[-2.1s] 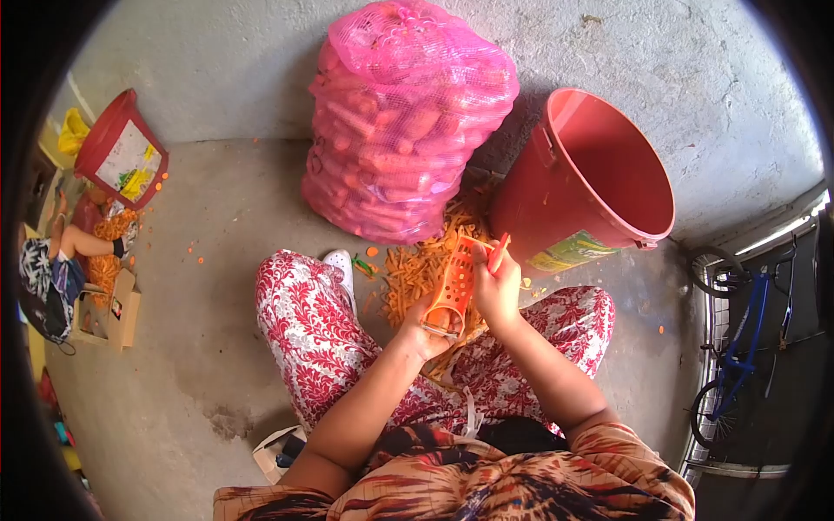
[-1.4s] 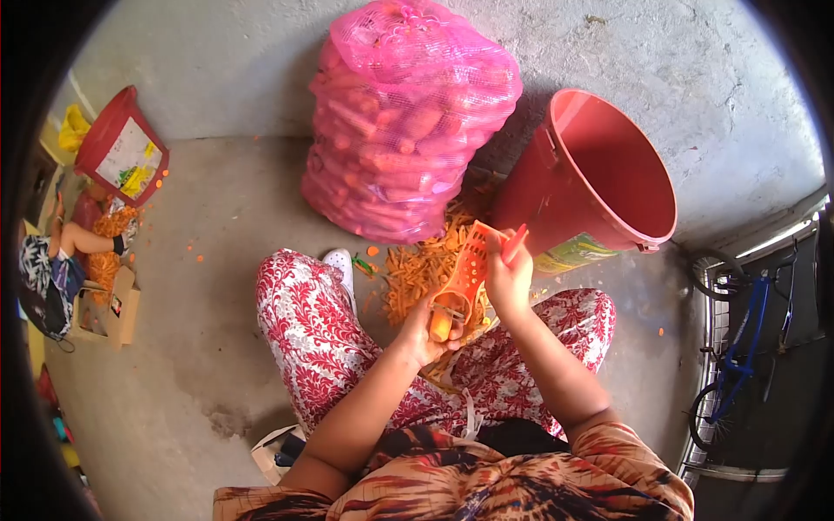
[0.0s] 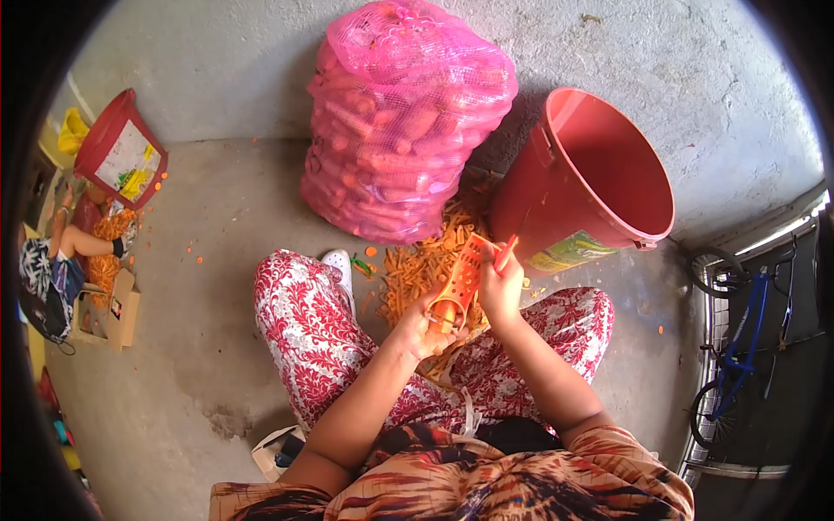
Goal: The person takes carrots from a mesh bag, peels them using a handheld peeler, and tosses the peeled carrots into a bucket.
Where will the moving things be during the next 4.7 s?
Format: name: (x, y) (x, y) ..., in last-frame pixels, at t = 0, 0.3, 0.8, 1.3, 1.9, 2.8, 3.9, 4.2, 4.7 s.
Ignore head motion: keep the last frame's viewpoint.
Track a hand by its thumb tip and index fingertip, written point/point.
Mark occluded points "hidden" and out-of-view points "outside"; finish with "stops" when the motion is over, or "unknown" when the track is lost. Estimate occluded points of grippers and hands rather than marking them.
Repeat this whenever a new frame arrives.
orange plastic peeler: (461, 279) (513, 241) (460, 281) (517, 234) (503, 237) (456, 341) (449, 343) (456, 330) (461, 323)
red-handled knife: (507, 250) (553, 230) (503, 253) (556, 225) (543, 228) (445, 306) (443, 302) (458, 291) (462, 285)
short carrot: (444, 315) (446, 310) (439, 309) (442, 310) (443, 312) (416, 283) (425, 295) (429, 300) (408, 280)
left hand: (439, 287)/(462, 293) (443, 287)/(460, 302) (403, 272)/(450, 279) (419, 271)/(454, 295) (424, 274)/(460, 303) (418, 287)/(416, 275) (433, 312)/(430, 301) (451, 307)/(443, 302) (412, 277)/(409, 269)
right hand: (485, 245)/(480, 250) (538, 220)/(533, 223) (481, 248)/(476, 253) (543, 214)/(538, 214) (527, 218)/(521, 224) (453, 324)/(451, 317) (447, 318)/(450, 316) (457, 304)/(463, 307) (462, 298)/(465, 299)

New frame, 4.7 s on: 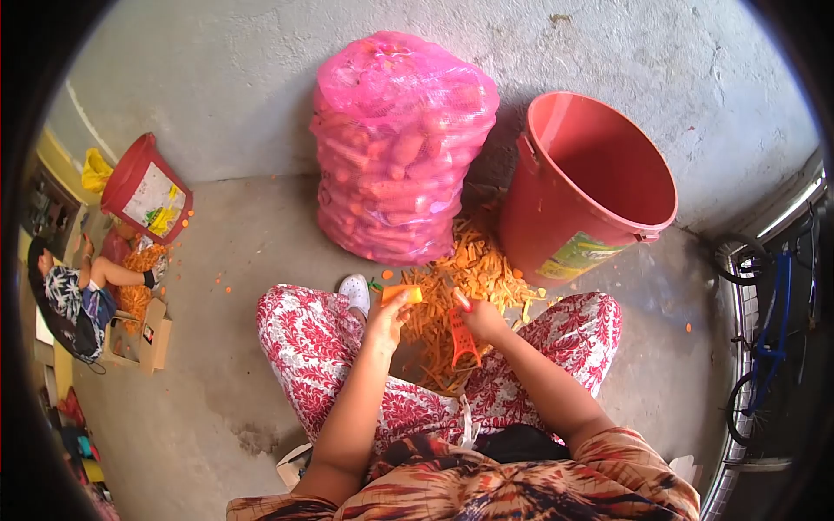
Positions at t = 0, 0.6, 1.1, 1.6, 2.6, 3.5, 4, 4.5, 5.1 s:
orange plastic peeler: (461, 336) (472, 338) (461, 349) (456, 353) (471, 361) (460, 360) (448, 350) (461, 345) (457, 342)
red-handled knife: (460, 298) (465, 296) (448, 311) (442, 314) (458, 333) (427, 326) (406, 322) (425, 318) (422, 320)
short carrot: (401, 296) (408, 294) (407, 297) (417, 301) (441, 324) hidden hidden hidden hidden
left hand: (404, 293)/(403, 286) (414, 307)/(401, 284) (416, 304)/(406, 291) (424, 309)/(412, 292) (437, 339)/(435, 322) (355, 59)/(354, 59) (373, 109)/(371, 111) (344, 105)/(342, 100) (345, 99)/(327, 101)
right hand: (460, 311)/(466, 312) (471, 313)/(475, 314) (456, 327)/(457, 324) (447, 328)/(450, 327) (458, 345)/(466, 347) (444, 336)/(449, 334) (429, 329)/(433, 327) (442, 327)/(448, 326) (438, 330)/(446, 328)

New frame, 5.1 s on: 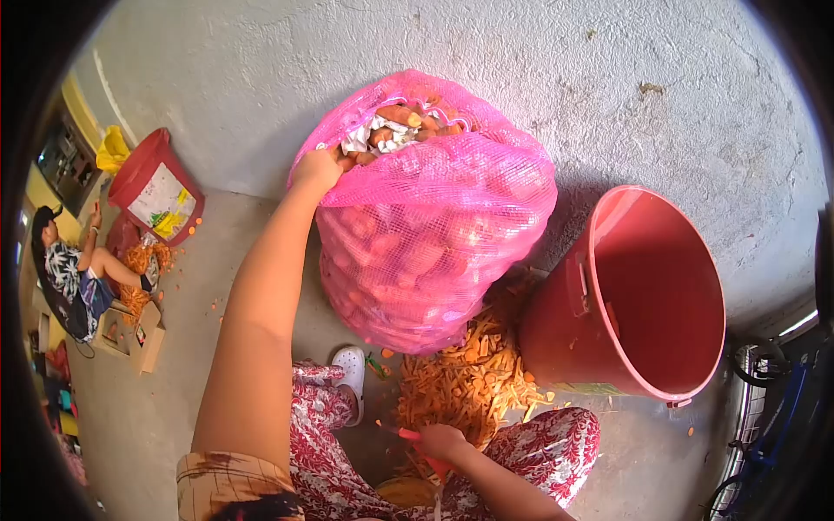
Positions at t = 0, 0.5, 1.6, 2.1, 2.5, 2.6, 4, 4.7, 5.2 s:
orange plastic peeler: (435, 462) (430, 460) (426, 460) (426, 459) (425, 459) (426, 461) (458, 497) (494, 516) (455, 512)
red-handled knife: (404, 432) (399, 431) (396, 430) (395, 430) (394, 430) (395, 431) (530, 483) (574, 509) (517, 505)
long carrot: hidden hidden hidden (410, 115) (405, 115) (387, 101) (441, 491) (433, 508) (433, 503)
left hand: (351, 162)/(331, 159) (336, 172)/(328, 176) (341, 168)/(331, 169) (412, 118)/(401, 110) (400, 121)/(395, 114) (380, 109)/(377, 95) (436, 456)/(464, 462) (425, 485)/(453, 498) (426, 477)/(457, 485)
right hand: (418, 448)/(428, 444) (412, 446)/(424, 444) (411, 447)/(420, 443) (409, 446)/(418, 441) (409, 445)/(414, 440) (410, 446)/(416, 442) (469, 482)/(492, 471) (504, 507)/(531, 494) (473, 498)/(494, 492)

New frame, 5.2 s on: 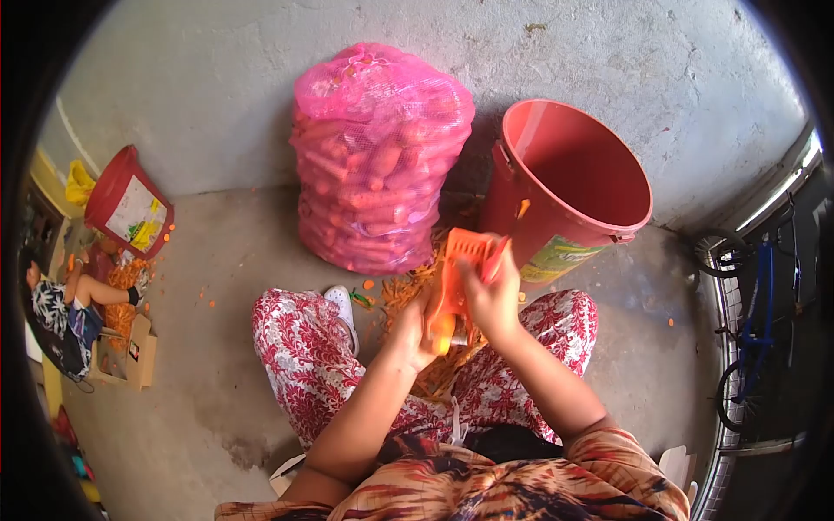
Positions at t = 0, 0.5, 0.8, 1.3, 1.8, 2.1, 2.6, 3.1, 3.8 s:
orange plastic peeler: (456, 280) (451, 279) (447, 285) (476, 238) (489, 232) (475, 245) (484, 230) (441, 281) (480, 217)
red-handled knife: (499, 253) (509, 247) (492, 257) (528, 215) (522, 221) (527, 225) (521, 217) (488, 255) (516, 195)
long carrot: (440, 319) (424, 306) (437, 322) (422, 309) (442, 326) (424, 309) (439, 324) (421, 303) (432, 317)
left hand: (427, 288)/(454, 293) (416, 281)/(440, 280) (429, 280)/(455, 279) (411, 285)/(438, 293) (434, 301)/(459, 315) (411, 286)/(437, 294) (428, 300)/(452, 309) (413, 279)/(436, 276) (413, 294)/(446, 308)
right hand: (465, 259)/(477, 243) (458, 250)/(473, 234) (451, 264)/(463, 248) (480, 227)/(492, 215) (490, 226)/(504, 219) (478, 231)/(492, 217) (484, 224)/(498, 217) (444, 260)/(457, 243) (485, 204)/(497, 206)

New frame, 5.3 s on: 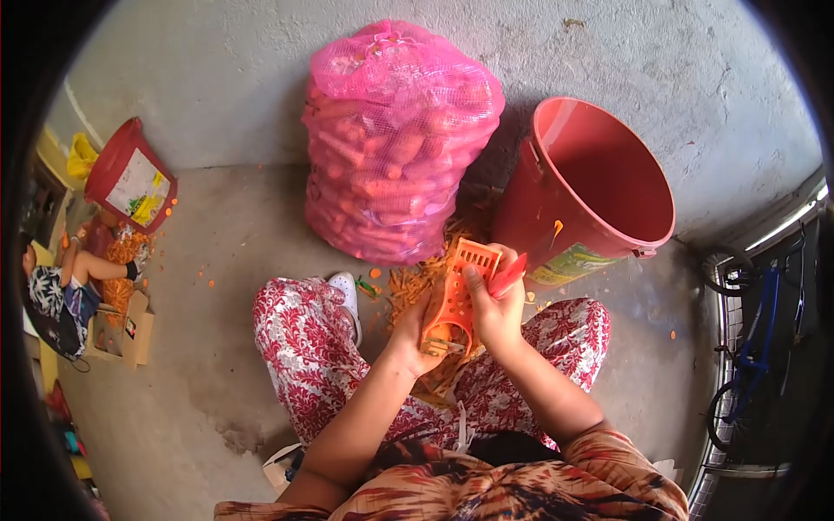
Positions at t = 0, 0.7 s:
red-handled knife: (516, 267) (512, 244)

